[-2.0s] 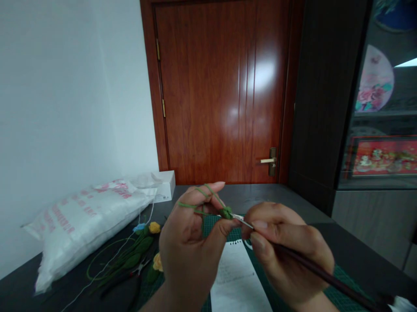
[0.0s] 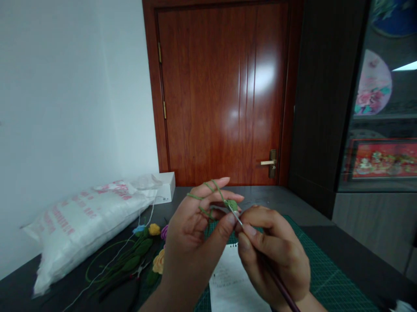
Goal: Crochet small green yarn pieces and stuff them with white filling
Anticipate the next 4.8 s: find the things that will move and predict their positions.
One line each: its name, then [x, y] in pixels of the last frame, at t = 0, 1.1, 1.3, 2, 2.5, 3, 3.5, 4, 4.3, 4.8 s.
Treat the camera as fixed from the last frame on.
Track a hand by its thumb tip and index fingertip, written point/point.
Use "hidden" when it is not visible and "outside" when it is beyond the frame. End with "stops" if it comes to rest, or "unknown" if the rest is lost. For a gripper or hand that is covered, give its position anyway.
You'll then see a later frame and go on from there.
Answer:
small green crochet piece: [232, 206] [221, 200] [229, 207] [233, 203] [239, 233] [229, 265] [222, 268] [217, 257] [221, 271] [226, 279]
dark-handled crochet hook: [270, 270] [291, 252] [282, 198] [268, 201] [266, 212] [246, 258] [242, 264] [243, 258] [230, 260] [230, 270]
left hand: [238, 212]/[228, 183] [226, 201]/[215, 174] [229, 205]/[227, 179] [241, 207]/[236, 187] [243, 240]/[235, 229] [233, 270]/[226, 262] [229, 269]/[223, 266] [222, 263]/[219, 258] [228, 272]/[224, 265] [208, 267]/[213, 264]
right hand: [244, 233]/[240, 240] [249, 225]/[234, 230] [269, 197]/[255, 206] [239, 198]/[242, 199] [249, 213]/[252, 214] [238, 246]/[245, 251] [236, 254]/[241, 260] [235, 255]/[241, 261] [221, 267]/[228, 277] [221, 278]/[229, 291]

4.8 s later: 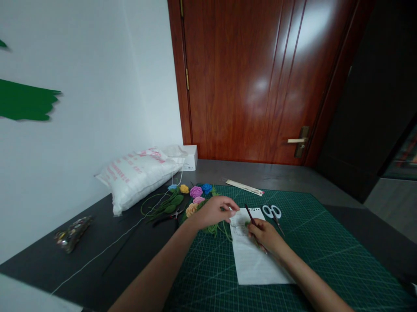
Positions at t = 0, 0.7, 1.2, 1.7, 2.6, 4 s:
small green crochet piece: [248, 225] [243, 228] [242, 228] [242, 229] [243, 227] [244, 234]
dark-handled crochet hook: [251, 220] [248, 223] [247, 224] [247, 225] [249, 223] [247, 231]
white bag with pink print: [140, 174] [139, 170] [140, 172] [141, 175] [196, 86] [299, 167]
left hand: [235, 214]/[239, 212] [186, 160]/[183, 155] unknown
right hand: [243, 224]/[250, 234] [244, 229]/[246, 235] [243, 230]/[245, 237] [243, 231]/[244, 238] [248, 230]/[246, 235] [260, 219]/[257, 218]

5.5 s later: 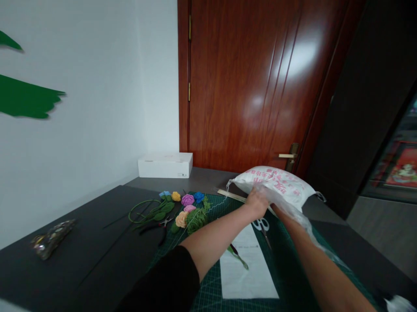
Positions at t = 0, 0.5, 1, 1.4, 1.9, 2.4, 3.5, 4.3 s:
small green crochet piece: [231, 250] [231, 250] [231, 250] [231, 250] [230, 246] [229, 246] [226, 228] [226, 228]
dark-handled crochet hook: [233, 248] [233, 248] [233, 248] [233, 248] [233, 248] [235, 244] [250, 215] [260, 212]
clump of white filling: hidden hidden hidden [285, 224] [248, 222] [235, 221] stops
left hand: [266, 206]/[270, 202] [266, 204]/[269, 197] [273, 201]/[273, 193] [266, 207]/[265, 201] [226, 249]/[232, 249] [228, 250]/[229, 245] [231, 224]/[230, 225] [231, 221]/[230, 228]

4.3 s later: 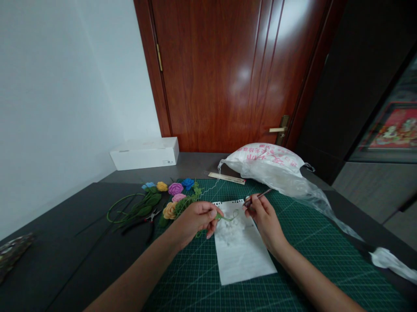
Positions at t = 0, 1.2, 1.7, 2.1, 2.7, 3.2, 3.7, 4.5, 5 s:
small green crochet piece: [218, 216] [221, 217] [221, 217] [223, 220] [222, 224] [218, 218] [223, 218] [226, 221] [226, 220]
dark-handled crochet hook: [257, 198] [243, 200] stops
left hand: [223, 212]/[223, 218] [226, 206]/[221, 219] [225, 209]/[221, 217] [227, 212]/[225, 217] [228, 227]/[224, 223] [221, 215]/[218, 215] [226, 216]/[224, 213] [229, 213]/[227, 223] [229, 214]/[227, 224]
right hand: [252, 194]/[250, 201] [226, 216]/[231, 226] [226, 219]/[226, 206] [229, 217]/[230, 229] [226, 212]/[228, 229] [222, 219]/[221, 223] [228, 223]/[227, 222] [229, 224]/[228, 221] [230, 220]/[230, 222]

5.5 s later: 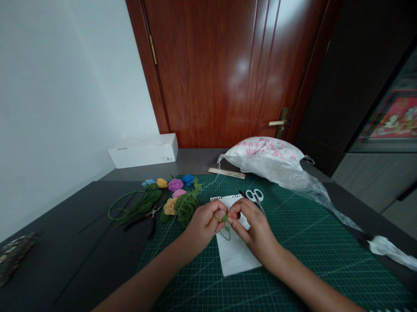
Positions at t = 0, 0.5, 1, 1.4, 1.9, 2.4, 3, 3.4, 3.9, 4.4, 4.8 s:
small green crochet piece: [225, 219] [219, 204] [218, 205] [220, 207] [221, 214] [220, 211] [222, 213] [219, 210] [219, 212] [218, 216] [213, 201]
left hand: [229, 210]/[225, 222] [221, 200]/[221, 204] [214, 207]/[219, 205] [214, 210]/[221, 207] [216, 213]/[223, 215] [216, 214]/[223, 213] [220, 217]/[224, 213] [219, 216]/[223, 211] [222, 216]/[222, 212] [215, 217]/[226, 216] [221, 206]/[218, 200]
right hand: [229, 216]/[230, 222] [260, 193]/[252, 214] [259, 191]/[260, 207] [256, 197]/[251, 217] [240, 232]/[243, 246] [235, 255]/[232, 259] [228, 265]/[226, 267] [226, 267]/[225, 271] [224, 265]/[224, 271] [230, 259]/[231, 270] [237, 216]/[227, 238]

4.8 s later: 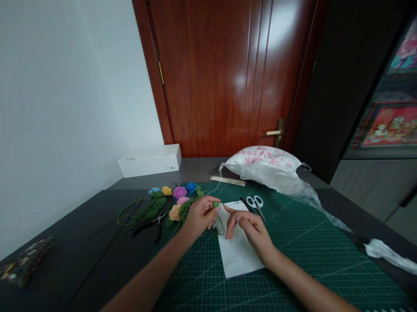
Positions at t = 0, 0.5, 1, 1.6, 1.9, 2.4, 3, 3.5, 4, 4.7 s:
small green crochet piece: [216, 205] [217, 206] [214, 202] [217, 203] [216, 201] [214, 204] [216, 207] [220, 210] [222, 207] [223, 210]
black tweezers: hidden hidden hidden [355, 270] [331, 252] [300, 228] [245, 203] [243, 204] [241, 201] [245, 199]
left hand: [223, 208]/[220, 204] [221, 207]/[222, 208] [216, 200]/[217, 204] [221, 201]/[221, 206] [219, 201]/[220, 206] [216, 204]/[218, 209] [218, 206]/[219, 212] [224, 207]/[223, 215] [223, 205]/[227, 212] [224, 205]/[225, 217]
right hand: [236, 214]/[228, 235] [242, 203]/[236, 202] [253, 198]/[248, 192] [240, 211]/[232, 209] [302, 229]/[295, 227] [301, 233]/[296, 226] [242, 203]/[248, 204] [237, 210]/[244, 208] [241, 201]/[245, 205] [244, 200]/[248, 204]

